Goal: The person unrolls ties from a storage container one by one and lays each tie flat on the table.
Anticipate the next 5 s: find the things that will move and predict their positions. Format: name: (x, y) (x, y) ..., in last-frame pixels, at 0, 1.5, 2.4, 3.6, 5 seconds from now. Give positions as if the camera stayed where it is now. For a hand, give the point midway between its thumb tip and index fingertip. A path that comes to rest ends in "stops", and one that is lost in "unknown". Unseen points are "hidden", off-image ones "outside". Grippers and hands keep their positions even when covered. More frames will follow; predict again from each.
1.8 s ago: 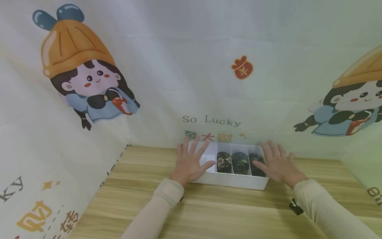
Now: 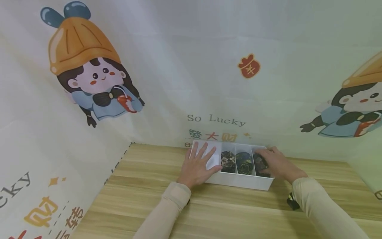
dark blue floral tie: (261, 165) (262, 166) (262, 165) (265, 159) (246, 178)
right hand: (248, 158) (249, 158) (246, 160) (251, 153) (240, 170)

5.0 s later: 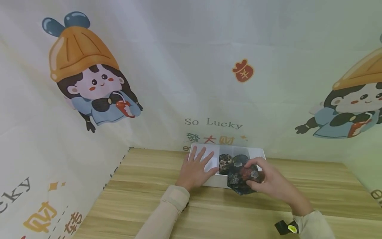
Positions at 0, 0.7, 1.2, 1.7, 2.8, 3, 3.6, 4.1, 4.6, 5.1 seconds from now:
dark blue floral tie: (244, 179) (229, 194) (220, 198) (221, 200) (222, 201) (222, 202) (224, 202) stops
right hand: (238, 171) (225, 186) (218, 192) (219, 193) (217, 186) (216, 187) (218, 188) (219, 193) (218, 191) (222, 189)

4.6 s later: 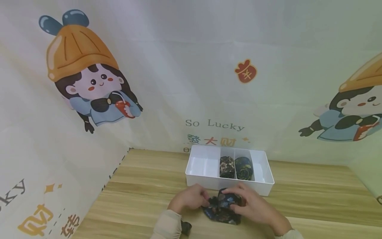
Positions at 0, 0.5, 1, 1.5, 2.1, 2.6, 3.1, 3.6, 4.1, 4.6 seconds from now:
dark blue floral tie: (223, 207) (224, 209) (227, 210) (230, 212) (234, 213) (237, 214) (238, 214) (240, 214) (243, 215) (247, 215)
right hand: (219, 194) (223, 193) (230, 191) (237, 194) (240, 198) (244, 196) (245, 198) (252, 199) (258, 200) (266, 199)

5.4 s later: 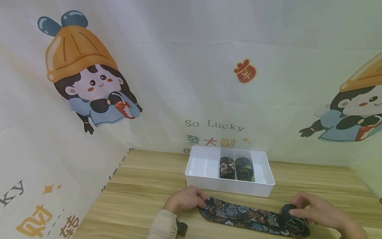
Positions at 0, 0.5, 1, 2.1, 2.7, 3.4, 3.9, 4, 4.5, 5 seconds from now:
dark blue floral tie: (254, 217) (255, 218) (255, 217) (215, 200) (200, 203) (197, 206) (196, 206) (196, 206) (199, 207) (200, 207)
left hand: (200, 198) (204, 202) (206, 203) (170, 184) (157, 184) (156, 189) (166, 187) (166, 188) stops

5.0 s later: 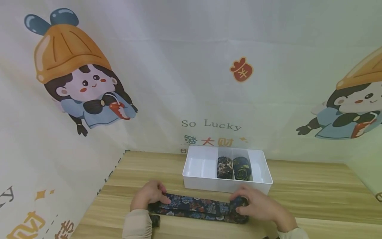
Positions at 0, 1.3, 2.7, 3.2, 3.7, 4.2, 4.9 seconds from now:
dark blue floral tie: (199, 208) (204, 209) (210, 209) (213, 210) (216, 210) (219, 210) (222, 211)
right hand: (225, 199) (234, 201) (247, 200) (254, 199) (259, 198) (265, 199) (269, 202)

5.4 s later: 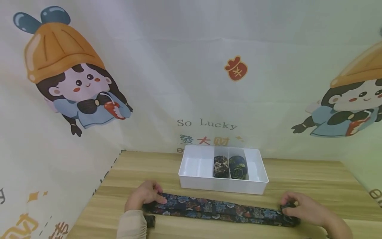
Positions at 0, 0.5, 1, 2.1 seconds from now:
dark blue floral tie: (221, 210) (225, 211) (227, 211) (231, 212)
right hand: (271, 201) (277, 202) (287, 204) (291, 203)

